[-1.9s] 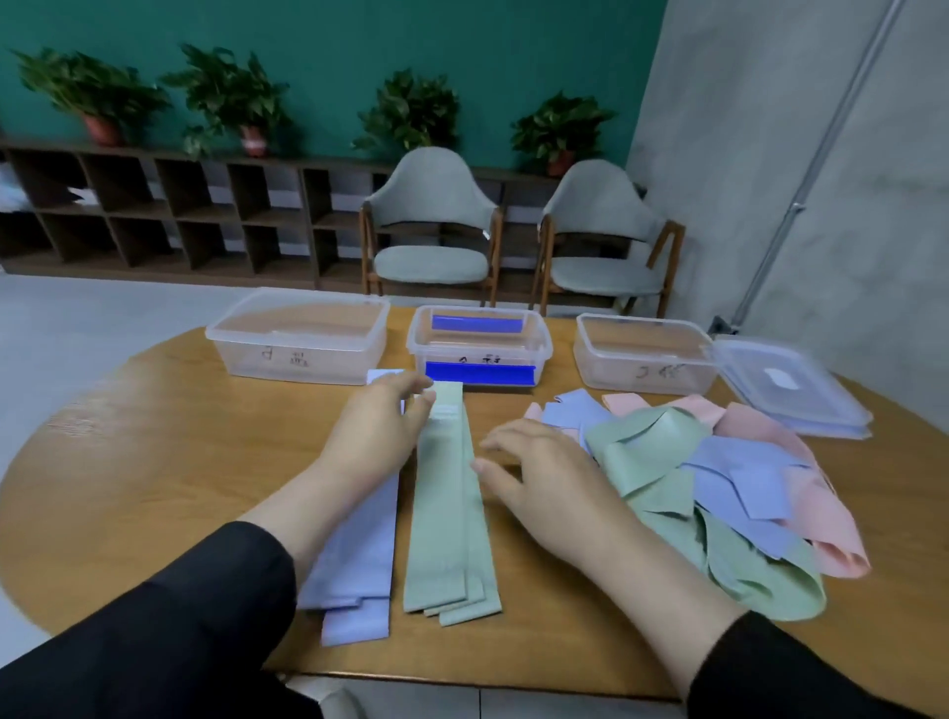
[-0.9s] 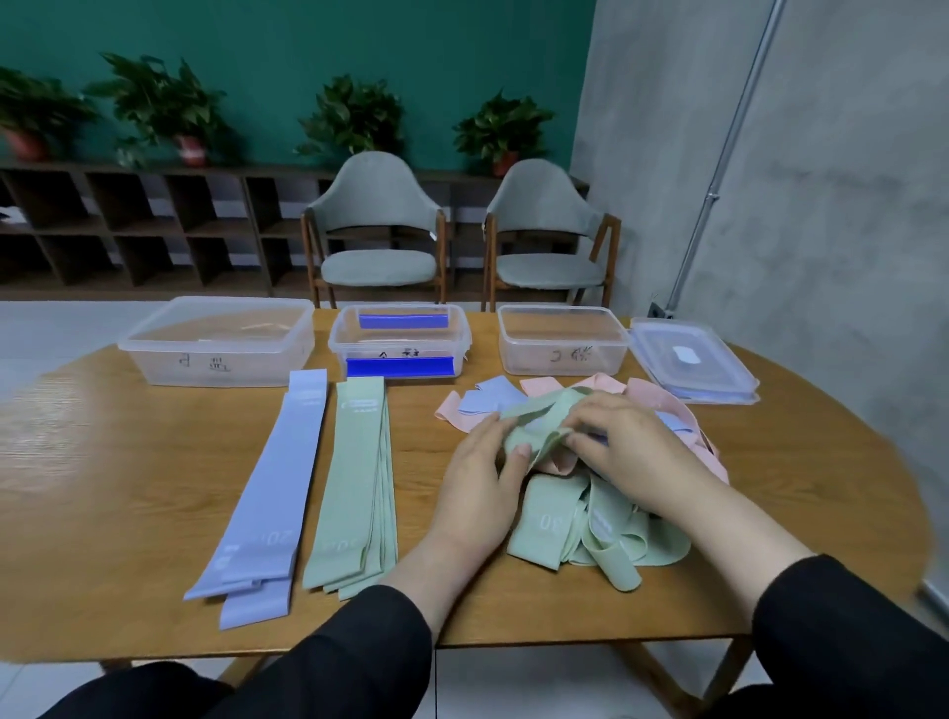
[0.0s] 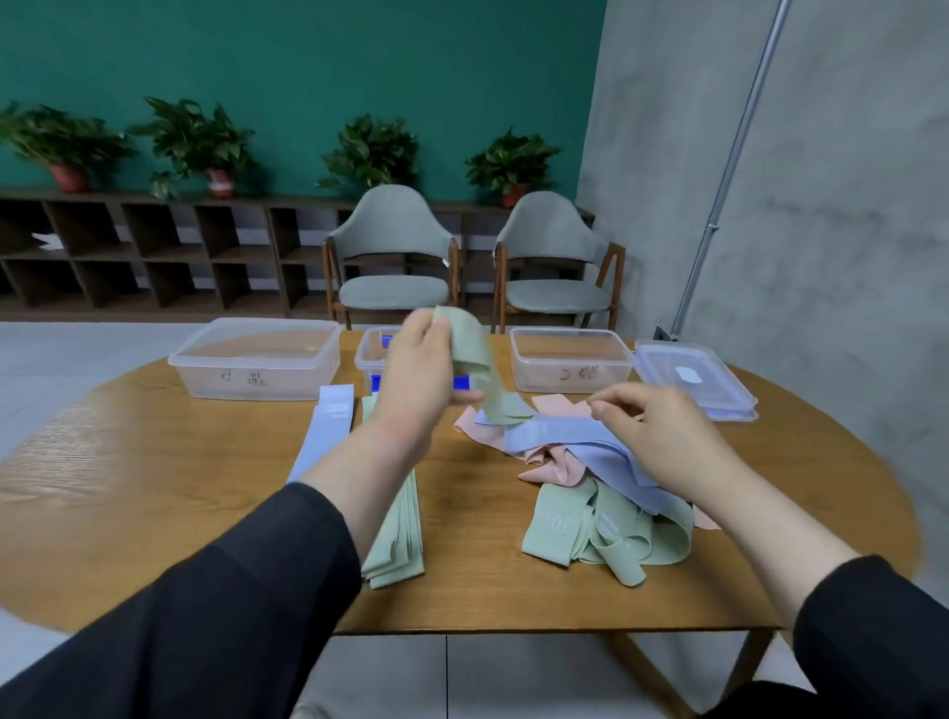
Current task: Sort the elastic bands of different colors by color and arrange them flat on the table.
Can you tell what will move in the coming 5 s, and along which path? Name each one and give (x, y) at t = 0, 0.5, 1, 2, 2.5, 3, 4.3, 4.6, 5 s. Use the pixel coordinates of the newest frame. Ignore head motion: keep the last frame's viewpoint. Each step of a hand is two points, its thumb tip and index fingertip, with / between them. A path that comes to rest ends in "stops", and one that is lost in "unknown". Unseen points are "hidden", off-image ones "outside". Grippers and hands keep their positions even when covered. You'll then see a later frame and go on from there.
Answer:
green elastic band: (477, 363) (502, 479) (508, 445) (564, 357) (567, 304) (400, 415) (390, 444) stops
green elastic band: (618, 537) (618, 542) (608, 447) (571, 408) (555, 355) (411, 436) hidden hidden hidden
left hand: (435, 323)/(462, 327) (517, 417)/(524, 417) (512, 384)/(522, 382) (552, 316)/(571, 310) (537, 188)/(547, 205) (381, 279)/(404, 286) (430, 391)/(431, 390) (495, 456)/(500, 417) (496, 442)/(506, 426)
right hand: (597, 403)/(587, 408) (592, 560)/(628, 540) (595, 393)/(600, 403) (572, 360)/(558, 338) (567, 281)/(555, 281) (417, 465)/(411, 453) (439, 425)/(431, 409) (588, 410)/(572, 400) (612, 441)/(599, 418)

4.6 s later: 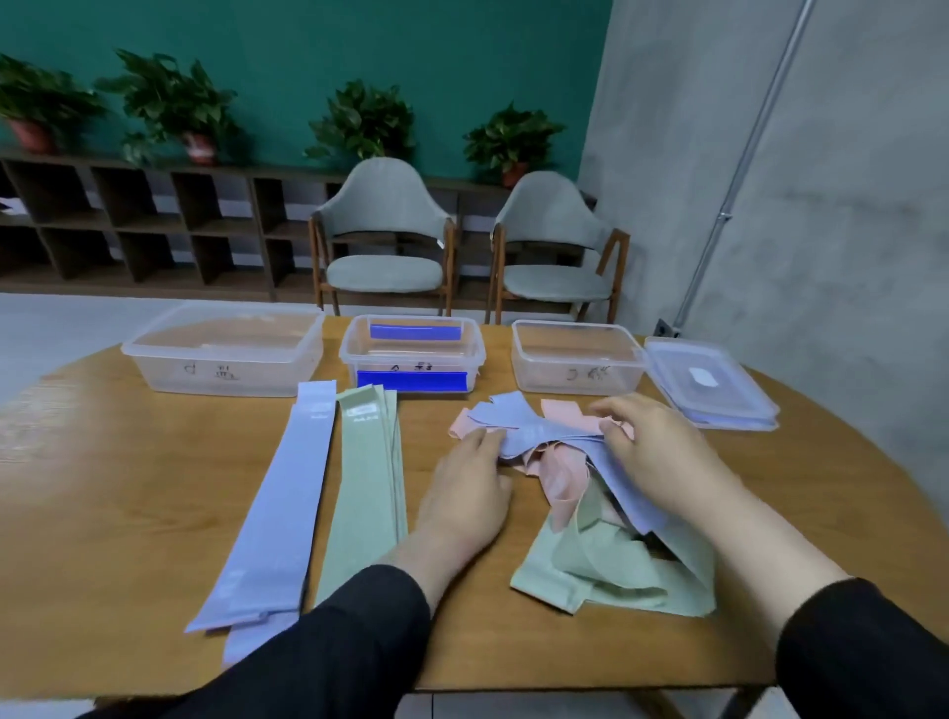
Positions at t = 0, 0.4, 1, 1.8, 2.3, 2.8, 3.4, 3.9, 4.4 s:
blue elastic band: (571, 437) (582, 442) (562, 399) (548, 441) (568, 413) (568, 402) (393, 409) (261, 462) (286, 513)
blue elastic band: (620, 482) (620, 482) (617, 460) (604, 347) (582, 404) (566, 411) (405, 426) (274, 474) (291, 526)
left hand: (498, 469)/(503, 424) (498, 452)/(510, 433) (503, 376)/(507, 397) (562, 305)/(556, 332) (578, 351)/(587, 347) (580, 208)/(597, 228) (351, 226)/(380, 228) (240, 294)/(256, 301) (295, 431)/(302, 426)
right hand: (608, 424)/(588, 410) (632, 458)/(616, 430) (647, 505)/(641, 504) (650, 303)/(636, 318) (590, 340)/(564, 335) (618, 222)/(601, 225) (394, 415)/(400, 417) (256, 459)/(254, 455) (262, 513)/(280, 478)

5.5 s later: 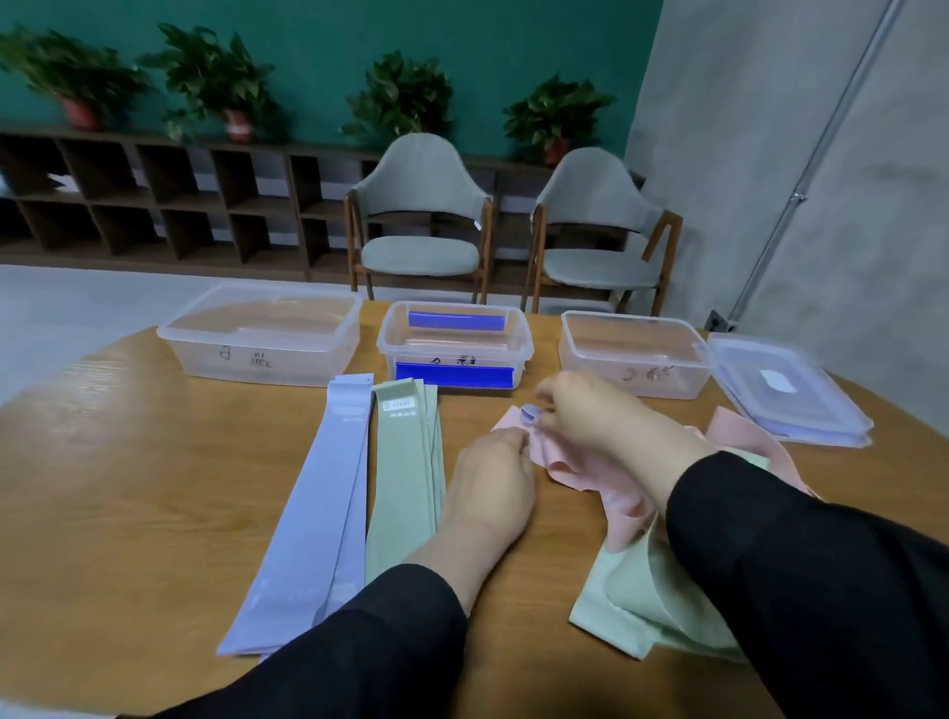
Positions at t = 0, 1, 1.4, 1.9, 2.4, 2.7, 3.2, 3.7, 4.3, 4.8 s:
blue elastic band: (531, 417) (716, 346) (700, 312) (328, 413) (303, 496) (313, 508) (318, 500) stops
green elastic band: (667, 586) (667, 586) (667, 586) (667, 586) (667, 586) (667, 586) (667, 586) (675, 586) (635, 560) (648, 568)
left hand: (513, 452)/(524, 460) (634, 294)/(659, 309) (616, 185)/(594, 248) (312, 160)/(297, 213) (290, 404)/(294, 388) (333, 453)/(330, 427) (462, 394)/(471, 382) (666, 586)/(638, 499) (617, 522)/(618, 496) (672, 497)/(678, 491)
right hand: (538, 418)/(540, 409) (702, 291)/(681, 291) (660, 333)/(671, 365) (375, 439)/(365, 432) (319, 500)/(345, 452) (306, 521)/(330, 478) (576, 466)/(559, 461) (736, 581)/(719, 561) (719, 566)/(699, 556) (705, 506)/(675, 474)

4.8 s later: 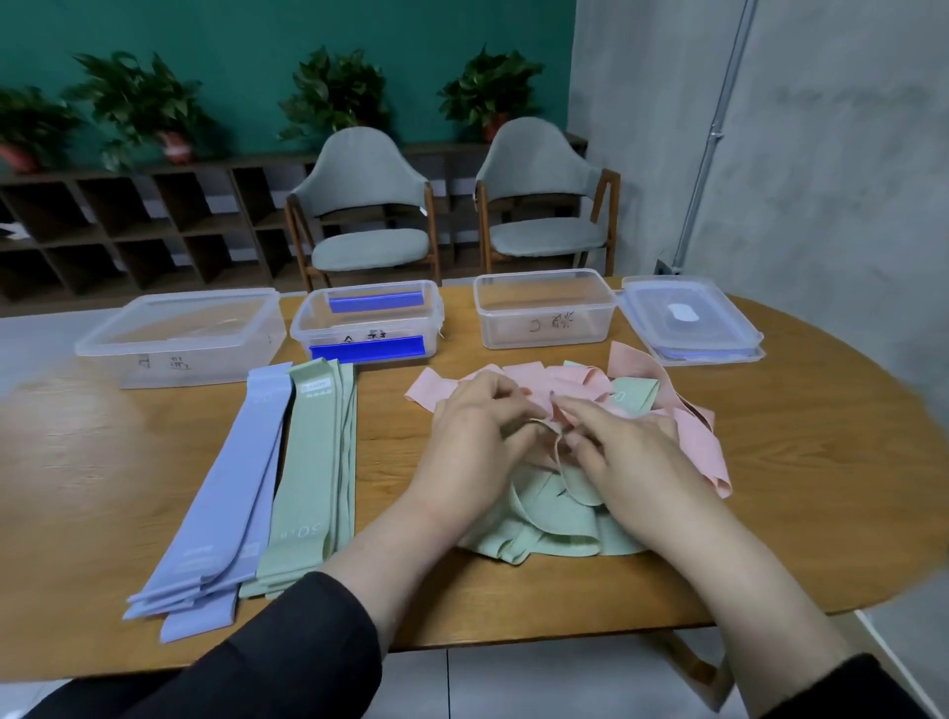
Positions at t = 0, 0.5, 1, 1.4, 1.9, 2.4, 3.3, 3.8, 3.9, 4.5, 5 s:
green elastic band: (552, 497) (555, 464) (472, 375) (388, 368) (448, 403) (509, 408) (555, 354) (515, 255) (505, 250) (228, 189) (19, 376)
green elastic band: (501, 540) (501, 540) (501, 540) (494, 533) (513, 435) (543, 422) (571, 348) (526, 273) (515, 269) (240, 207) (28, 389)
left hand: (540, 423)/(546, 418) (571, 402)/(552, 397) (389, 252)/(424, 252) (351, 283)/(378, 282) (443, 369)/(463, 380) (487, 370)/(527, 372) (577, 290)/(582, 283) (480, 35)/(511, 46) (455, 6)/(485, 26) outside outside
right hand: (568, 426)/(542, 403) (569, 396)/(555, 384) (546, 402)/(547, 373) (477, 588)/(474, 523) (524, 433)/(498, 425) (543, 396)/(553, 378) (578, 356)/(567, 347) (538, 281)/(591, 206) (511, 270)/(543, 205) (292, 278)/(304, 228) (5, 421)/(13, 417)

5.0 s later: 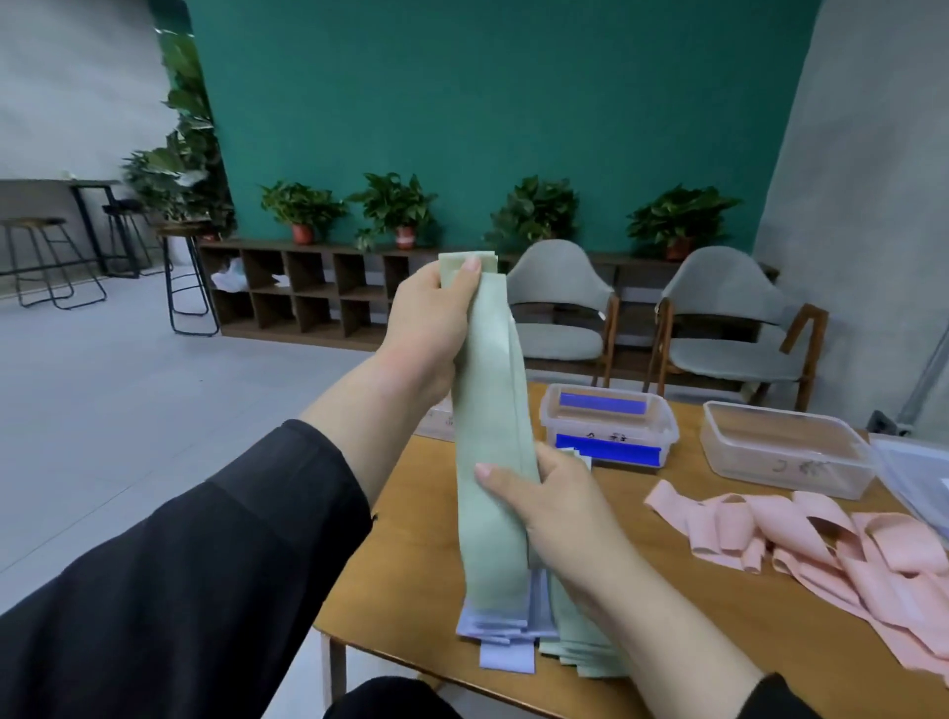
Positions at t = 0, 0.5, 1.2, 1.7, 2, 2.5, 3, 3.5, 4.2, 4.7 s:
green elastic band: (492, 437) (518, 471) (575, 565) (571, 553) stops
green elastic band: (495, 448) (520, 477) (578, 569) (583, 554) stops
pink elastic band: (830, 556) (830, 556) (830, 556) (830, 556) (830, 556) (830, 556) (893, 586) (937, 531) outside (851, 628)
pink elastic band: hidden hidden (944, 595) (944, 595) (944, 595) outside outside outside stops
left hand: (474, 262)/(489, 283) (502, 319)/(510, 338) (596, 504)/(588, 502) (863, 590)/(868, 585) (930, 663)/(899, 607) (937, 639)/(906, 605) (941, 631)/(925, 603) (945, 479)/outside (921, 306)/(941, 320) (755, 527)/(760, 512)
right hand: (480, 466)/(476, 463) (518, 486)/(507, 472) (584, 572)/(589, 544) (912, 609)/(895, 598) outside outside outside outside (915, 572)/(903, 571) (815, 594)/(842, 630)

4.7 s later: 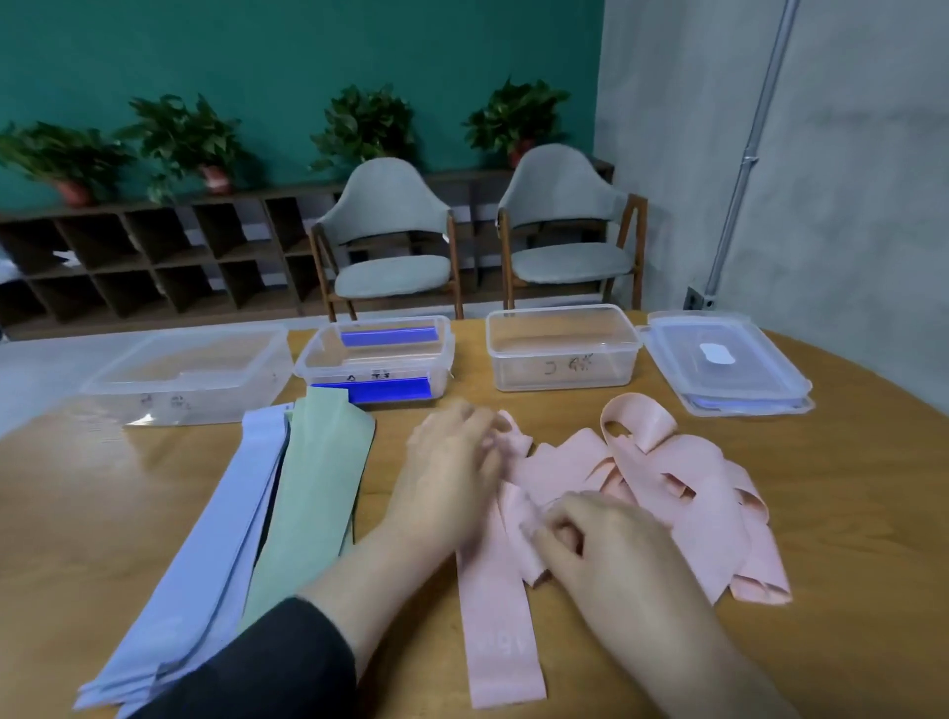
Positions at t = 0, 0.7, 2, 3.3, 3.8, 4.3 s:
pink elastic band: (494, 578) (471, 642) stops
pink elastic band: (675, 482) (661, 502) (624, 534) (474, 489) (465, 382) (459, 337)
left hand: (498, 449)/(504, 432) (549, 504)/(550, 459) (576, 461)/(561, 400) (445, 360)/(458, 369) (407, 218)/(441, 198) (408, 133)/(435, 121)
right hand: (521, 520)/(551, 551) (697, 470)/(662, 438) (617, 432)/(596, 429) (468, 558)/(500, 591) (506, 520)/(510, 559) (491, 530)/(483, 521)

